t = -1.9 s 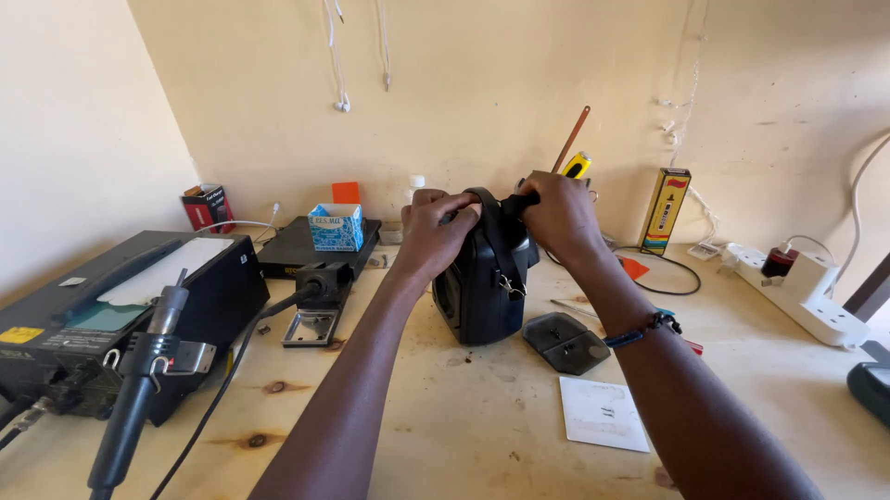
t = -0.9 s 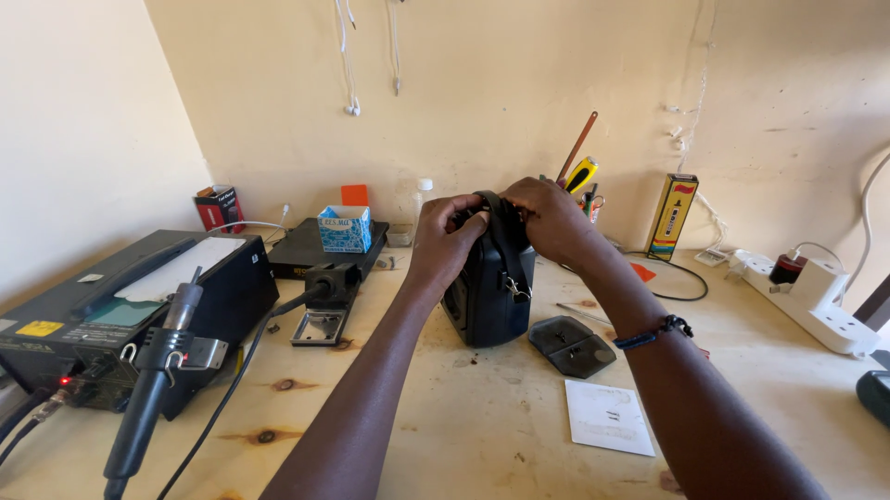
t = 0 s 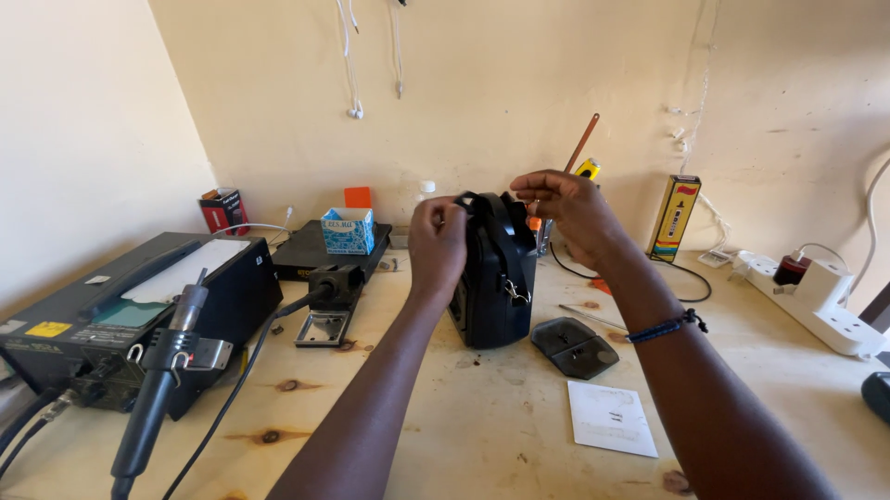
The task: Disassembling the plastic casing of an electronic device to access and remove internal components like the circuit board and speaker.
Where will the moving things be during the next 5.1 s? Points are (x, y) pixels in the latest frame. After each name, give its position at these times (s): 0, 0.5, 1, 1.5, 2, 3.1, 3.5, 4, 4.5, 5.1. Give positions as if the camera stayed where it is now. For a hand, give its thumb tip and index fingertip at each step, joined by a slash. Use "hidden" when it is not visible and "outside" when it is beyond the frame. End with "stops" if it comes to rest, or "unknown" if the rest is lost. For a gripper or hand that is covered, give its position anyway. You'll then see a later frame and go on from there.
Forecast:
black plastic front casing half: (462, 294) (463, 291) (463, 291) (463, 291) (462, 290) (465, 305) (453, 286) (464, 283) (460, 277) (445, 269)
black plastic rear casing half: (506, 285) (506, 285) (506, 285) (506, 285) (505, 281) (503, 284) (489, 278) (505, 279) (505, 276) (513, 267)
black carrying strap: (501, 239) (501, 180) (578, 142) (506, 224) (573, 283) (453, 381) stops
left hand: (455, 211)/(459, 207) (475, 162)/(473, 157) (475, 191)/(472, 179) (494, 191)/(489, 162) (498, 217)/(486, 218) (490, 212)/(489, 218) (478, 207)/(460, 200) (491, 277)/(471, 203) (478, 267)/(461, 202) (449, 255)/(429, 203)
right hand: (529, 212)/(513, 183) (497, 200)/(495, 197) (609, 114)/(603, 104) (524, 216)/(498, 184) (578, 256)/(542, 250) (497, 194)/(489, 204) (470, 267)/(491, 193) (487, 277)/(489, 198) (494, 267)/(497, 196) (529, 254)/(531, 197)

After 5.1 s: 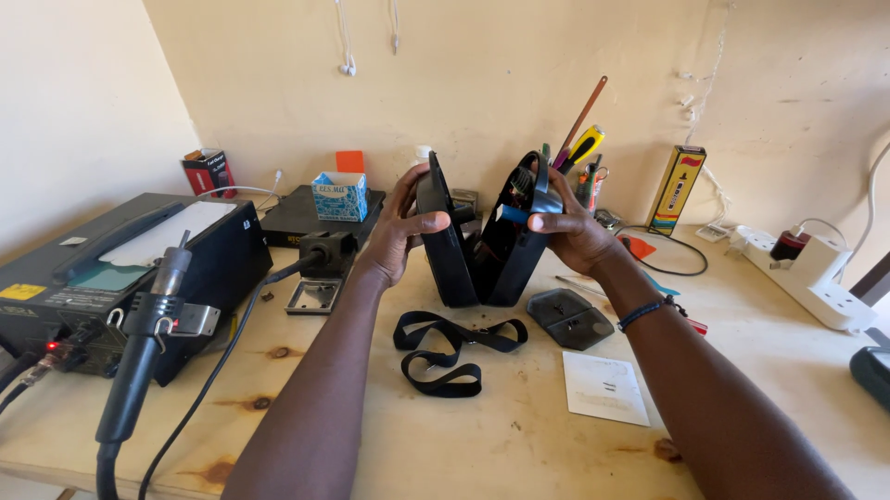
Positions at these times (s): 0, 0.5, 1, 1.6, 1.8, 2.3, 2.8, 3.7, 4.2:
black plastic front casing half: (444, 236) (436, 240) (435, 242) (430, 225) (429, 226) (426, 227) stops
black plastic rear casing half: (513, 236) (529, 241) (543, 252) (537, 263) (532, 264) (524, 266) (518, 265) (545, 258) (545, 258)
left hand: (448, 222)/(427, 166) (435, 228)/(413, 174) (427, 236)/(402, 178) (434, 216)/(402, 151) (433, 217)/(399, 151) (433, 217)/(399, 151) (423, 216)/(383, 155) (420, 218)/(380, 160) (417, 216)/(377, 160)
right hand: (530, 222)/(535, 163) (565, 235)/(557, 177) (590, 253)/(580, 195) (584, 270)/(566, 227) (592, 259)/(570, 232) (588, 231)/(581, 238) (568, 239)/(563, 236) (492, 237)/(489, 236) (499, 267)/(498, 265)

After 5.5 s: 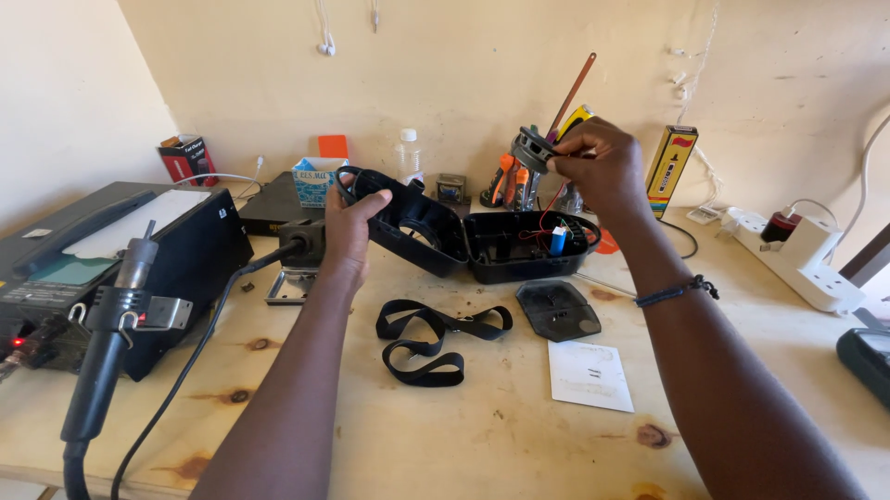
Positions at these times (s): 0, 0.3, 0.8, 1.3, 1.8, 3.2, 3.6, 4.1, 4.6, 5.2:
black plastic front casing half: (406, 222) (419, 230) (430, 239) (435, 243) (408, 238) stops
black plastic rear casing half: (528, 244) (528, 244) (528, 244) (528, 244) (528, 244) (553, 242) (569, 255) (560, 262) (554, 256) (549, 256)
round speaker driver: (533, 150) (538, 154) (518, 192) (492, 220) (474, 228) hidden (436, 241) stops
blue cylindrical battery: (559, 242) (559, 242) (559, 242) (559, 242) (559, 242) (559, 242) (577, 257) (580, 252) (545, 217) (522, 229)
left hand: (393, 192)/(359, 176) (386, 212)/(340, 193) (387, 241)/(365, 216) (404, 242)/(384, 222) (463, 241)/(460, 212) (472, 226)/(489, 220) (540, 252)/(557, 248) (560, 269)/(568, 252) (541, 194)/(535, 193) (528, 222)/(528, 215)
right hand: (556, 161)/(557, 151) (557, 166)/(559, 151) (539, 194)/(533, 184) (508, 222)/(504, 219) (500, 224)/(492, 214) (592, 224)/(594, 214) (596, 232)/(592, 228) (591, 245)/(587, 233) stops

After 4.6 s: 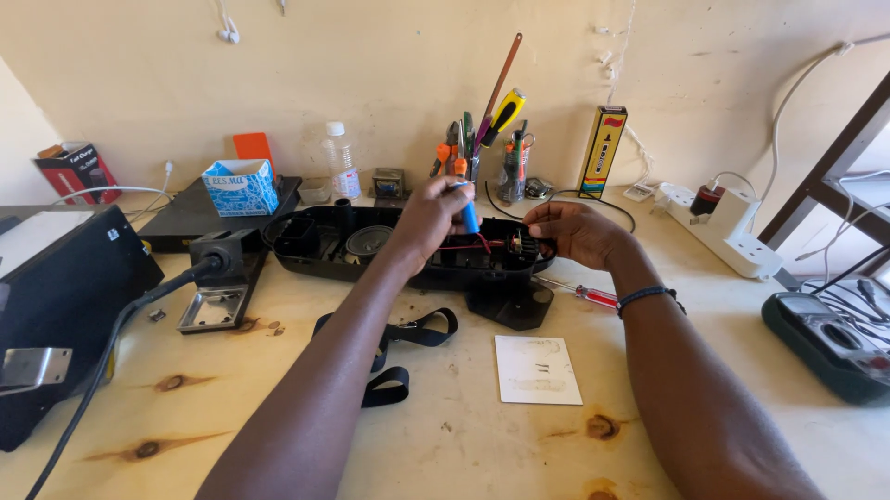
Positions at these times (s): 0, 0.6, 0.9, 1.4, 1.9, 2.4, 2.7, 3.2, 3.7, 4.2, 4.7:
blue cylindrical battery: (469, 214) (447, 229) (475, 226) (488, 237) (490, 230) (485, 229) (482, 226) (474, 213) hidden hidden hidden
small green circuit board: (516, 244) (516, 244) (516, 244) (516, 244) (516, 244) (516, 244) (515, 230) (510, 211) stops
left hand: (475, 185)/(470, 183) (464, 215)/(465, 206) (485, 235)/(490, 223) (495, 246)/(499, 235) (503, 235)/(501, 229) (502, 231)/(503, 226) (499, 228)/(500, 223) (495, 214)/(501, 211) (498, 211)/(501, 199) (501, 217)/(505, 213) (496, 210)/(502, 207)
right hand: (532, 233)/(527, 219) (533, 233)/(527, 220) (532, 232)/(526, 220) (537, 228)/(530, 213) (535, 226)/(530, 210) (535, 223)/(530, 208) (536, 216)/(529, 203) (531, 193)/(525, 182) (529, 191)/(523, 180) (529, 205)/(526, 194) (529, 199)/(524, 188)

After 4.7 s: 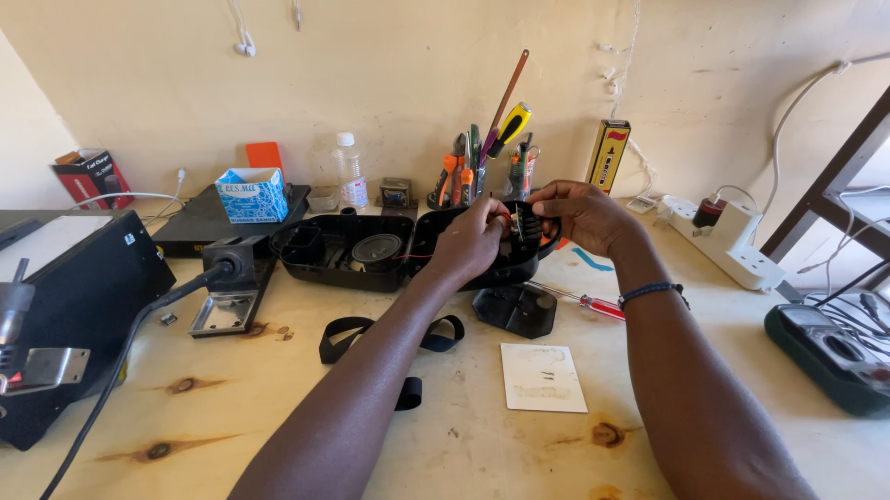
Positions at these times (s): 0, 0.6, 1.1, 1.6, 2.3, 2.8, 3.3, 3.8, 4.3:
small green circuit board: (515, 224) (515, 223) (499, 218) (495, 219) (489, 220) (487, 220) (468, 194) (475, 206) (484, 225)
black speaker grille cover: (515, 311) (515, 311) (515, 311) (515, 311) (515, 311) (515, 311) (512, 303) (553, 287) (578, 272)
red-handled screwdriver: (590, 301) (590, 301) (590, 301) (590, 301) (590, 301) (590, 301) (590, 301) (629, 294) (672, 294)
left hand: (503, 219)/(509, 216) (503, 221)/(507, 216) (486, 224)/(501, 211) (471, 224)/(494, 208) (481, 226)/(481, 214) (480, 225)/(479, 215) (456, 204)/(460, 194) (465, 213)/(466, 204) (475, 230)/(478, 220)
right hand: (534, 209)/(530, 198) (535, 210)/(530, 199) (536, 218)/(531, 207) (539, 216)/(531, 202) (541, 224)/(533, 212) (541, 220)/(533, 211) (530, 278)/(527, 261) (575, 276)/(568, 264) (612, 244)/(607, 235)

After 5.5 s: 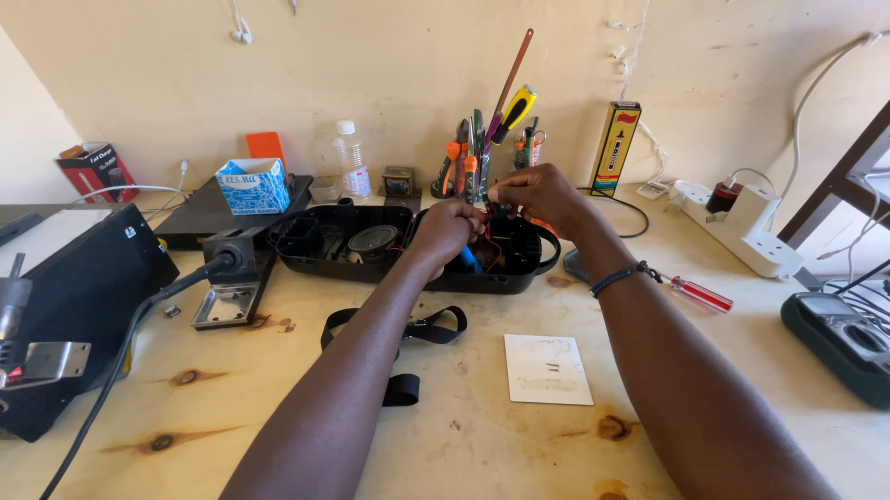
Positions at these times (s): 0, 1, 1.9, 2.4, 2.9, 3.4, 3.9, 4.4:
right hand: (497, 195)/(490, 189) (492, 196)/(483, 195) (505, 213)/(501, 203) (505, 209)/(503, 200) (499, 204)/(496, 196) (588, 147)/(589, 137) (499, 157)/(496, 160) (482, 147)/(487, 157)

